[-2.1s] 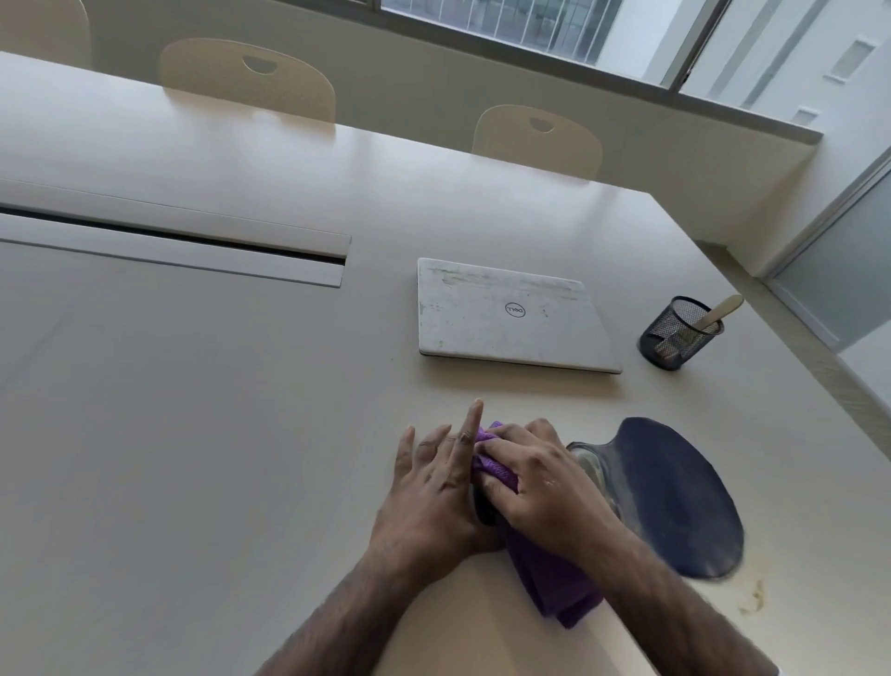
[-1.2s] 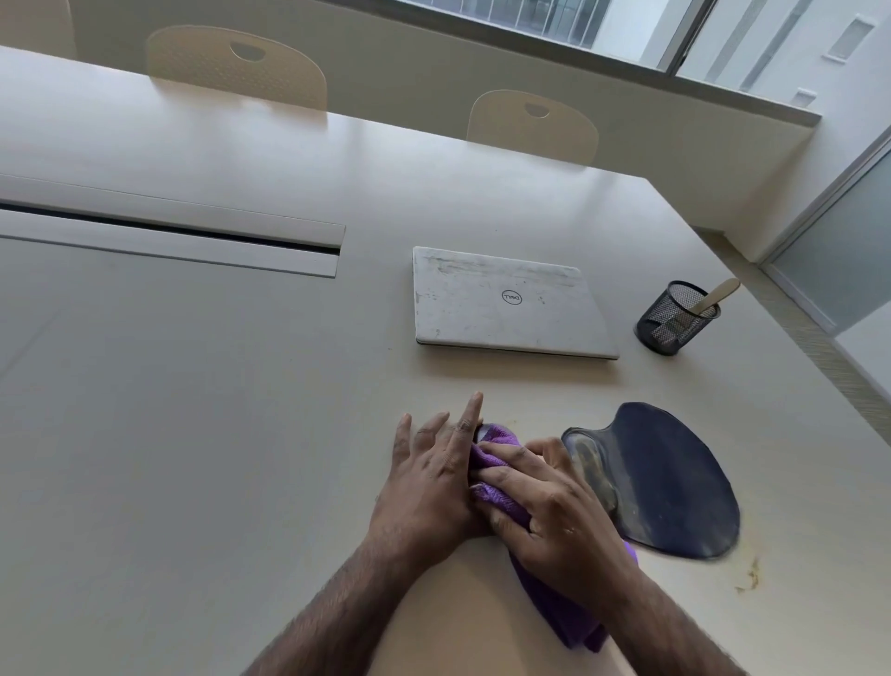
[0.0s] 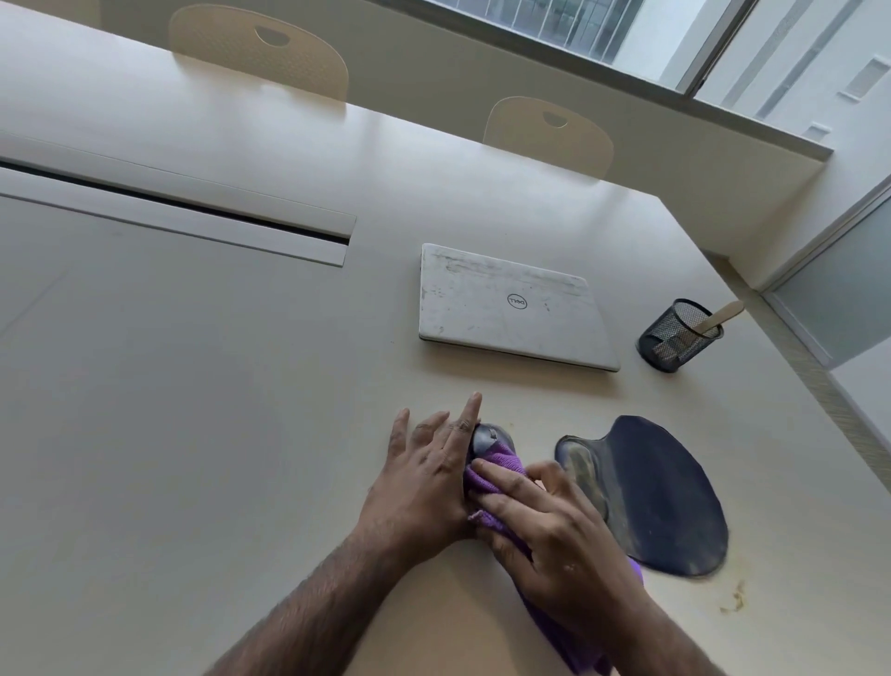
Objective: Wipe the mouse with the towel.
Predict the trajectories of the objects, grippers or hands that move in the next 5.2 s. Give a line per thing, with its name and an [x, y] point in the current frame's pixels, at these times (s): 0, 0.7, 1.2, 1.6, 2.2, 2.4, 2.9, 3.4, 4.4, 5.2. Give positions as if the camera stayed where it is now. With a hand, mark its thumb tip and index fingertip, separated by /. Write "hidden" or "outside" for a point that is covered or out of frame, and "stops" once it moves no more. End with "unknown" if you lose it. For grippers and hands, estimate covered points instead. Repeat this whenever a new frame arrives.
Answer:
black computer mouse: [490, 457] [487, 461] [488, 471] [485, 468] [485, 469] [484, 467] [484, 465] [477, 468] stops
purple towel: [550, 585] [544, 575] [546, 534] [535, 560] [537, 515] [536, 535] [535, 564] [531, 533] [521, 522] [522, 524]
left hand: [506, 506]/[472, 385] [510, 513]/[476, 387] [518, 510]/[471, 385] [517, 508]/[465, 383] [515, 506]/[466, 382] [519, 507]/[465, 383] [519, 503]/[462, 383] [515, 509]/[455, 378] [511, 499]/[463, 380] [512, 491]/[451, 380]
right hand: [484, 526]/[476, 487] [495, 518]/[479, 482] [492, 435]/[481, 425] [496, 466]/[485, 449] [489, 413]/[480, 413] [498, 428]/[496, 436] [498, 457]/[494, 438] [475, 433]/[474, 437] [469, 418]/[482, 429] [474, 425]/[472, 425]

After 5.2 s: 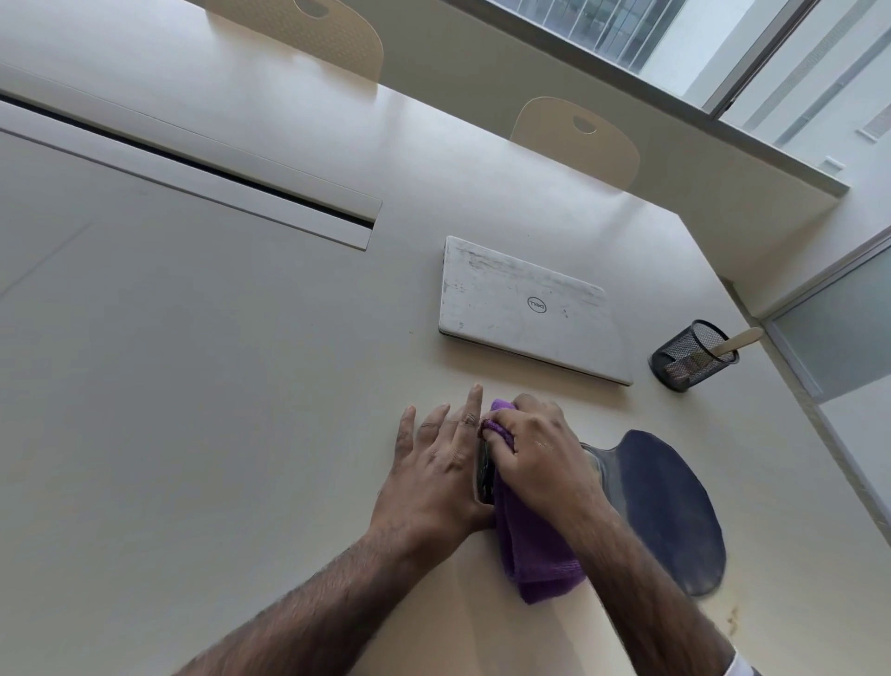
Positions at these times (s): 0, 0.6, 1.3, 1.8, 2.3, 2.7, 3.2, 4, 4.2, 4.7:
black computer mouse: [487, 467] [503, 455] [504, 459] [507, 468] [499, 475] [470, 454] [460, 455] stops
purple towel: [530, 530] [536, 598] [534, 605] [590, 608] [595, 601] [581, 553] [521, 499] [544, 565] [576, 631] outside
left hand: [526, 496]/[474, 378] [518, 498]/[486, 381] [520, 505]/[495, 385] [533, 524]/[513, 386] [522, 530]/[515, 389] [490, 506]/[480, 369] [482, 508]/[472, 373] [484, 528]/[473, 383] [494, 517]/[459, 391] [516, 634]/[493, 534]
right hand: [491, 425]/[487, 424] [502, 509]/[492, 485] [504, 522]/[499, 486] [572, 515]/[576, 478] [589, 499]/[585, 487] [568, 442]/[570, 430] [495, 430]/[506, 392] [538, 543]/[504, 490] [568, 613]/[524, 564] outside

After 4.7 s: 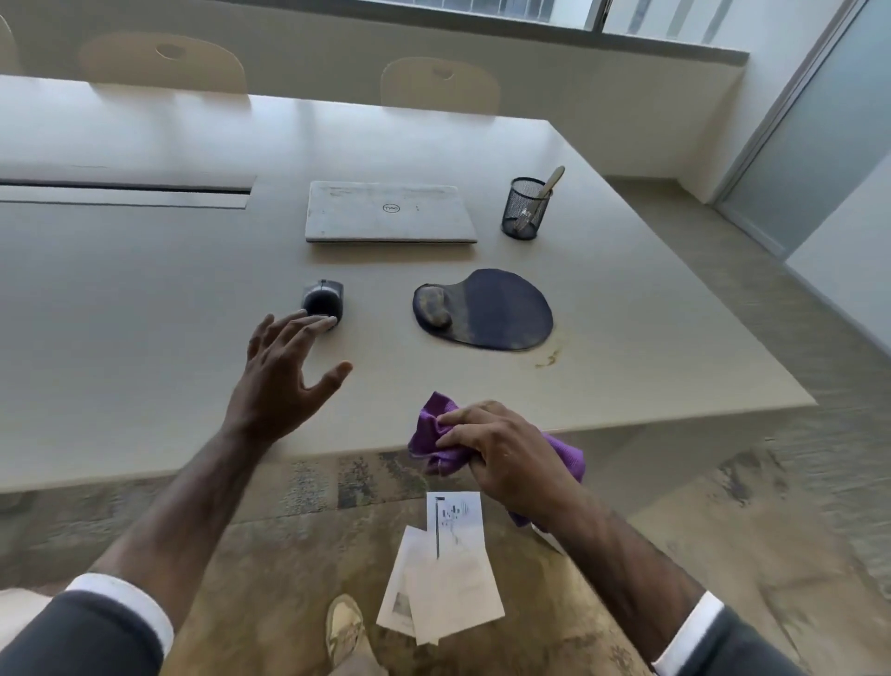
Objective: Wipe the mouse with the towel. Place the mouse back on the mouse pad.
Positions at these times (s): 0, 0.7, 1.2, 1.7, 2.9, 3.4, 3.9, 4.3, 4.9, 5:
purple towel: [473, 453] [526, 483] [602, 390] [605, 353] [517, 441] [528, 436] [525, 469] [608, 326] [605, 312] [605, 313]
left hand: [346, 364]/[329, 321] [351, 378]/[341, 341] [446, 351]/[430, 307] [458, 321]/[438, 290] stops
right hand: [458, 458]/[439, 446] [521, 456]/[475, 450] [587, 349]/[557, 321] [597, 316]/[569, 294] [520, 419]/[487, 397] [540, 403]/[503, 379] [541, 425]/[497, 398] [617, 290]/[604, 266] [561, 287]/[584, 264] [558, 284]/[586, 259]

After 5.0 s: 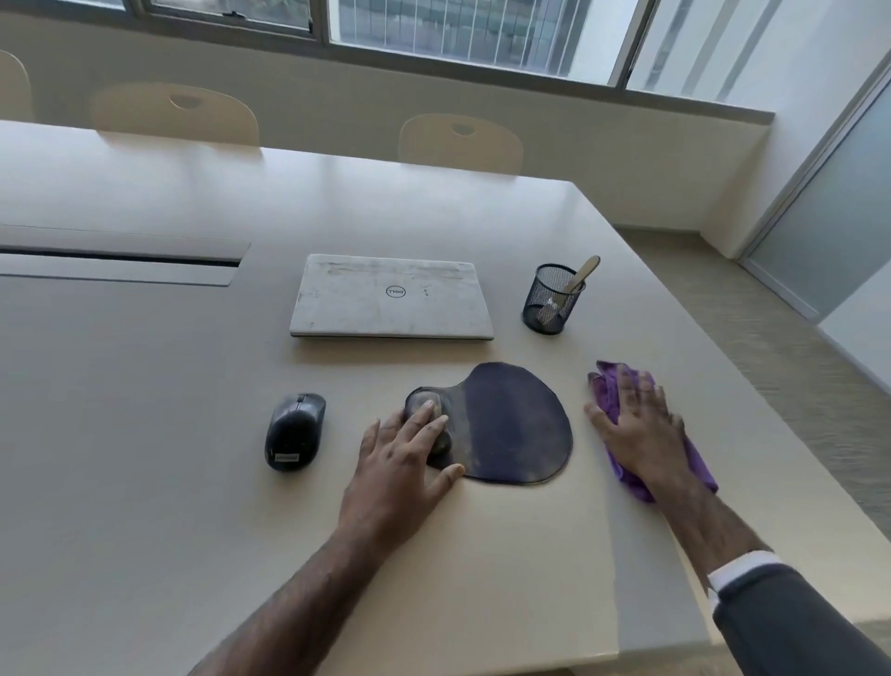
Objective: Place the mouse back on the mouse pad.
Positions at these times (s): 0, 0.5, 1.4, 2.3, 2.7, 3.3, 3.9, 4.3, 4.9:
black computer mouse: [295, 431] [295, 431] [272, 421] [486, 398] [507, 402] [575, 371] stops
dark blue mouse pad with wrist rest: [496, 425] [496, 425] [496, 425] [496, 425] [496, 425] [496, 425] [504, 410] [502, 394] [504, 393]
left hand: [458, 462]/[442, 409] [464, 464]/[445, 404] [216, 424]/[178, 386] [233, 428]/[216, 401] [374, 455]/[352, 419] [428, 462]/[402, 402] [454, 435]/[430, 381] [457, 417]/[433, 367] [459, 416]/[437, 366]
right hand: [591, 404]/[625, 371] [538, 460]/[533, 424] [267, 449]/[288, 407] [476, 426]/[479, 388] [474, 428]/[477, 393] [534, 466]/[549, 421] [546, 447]/[553, 405] [533, 431]/[552, 388] [537, 429]/[554, 388]

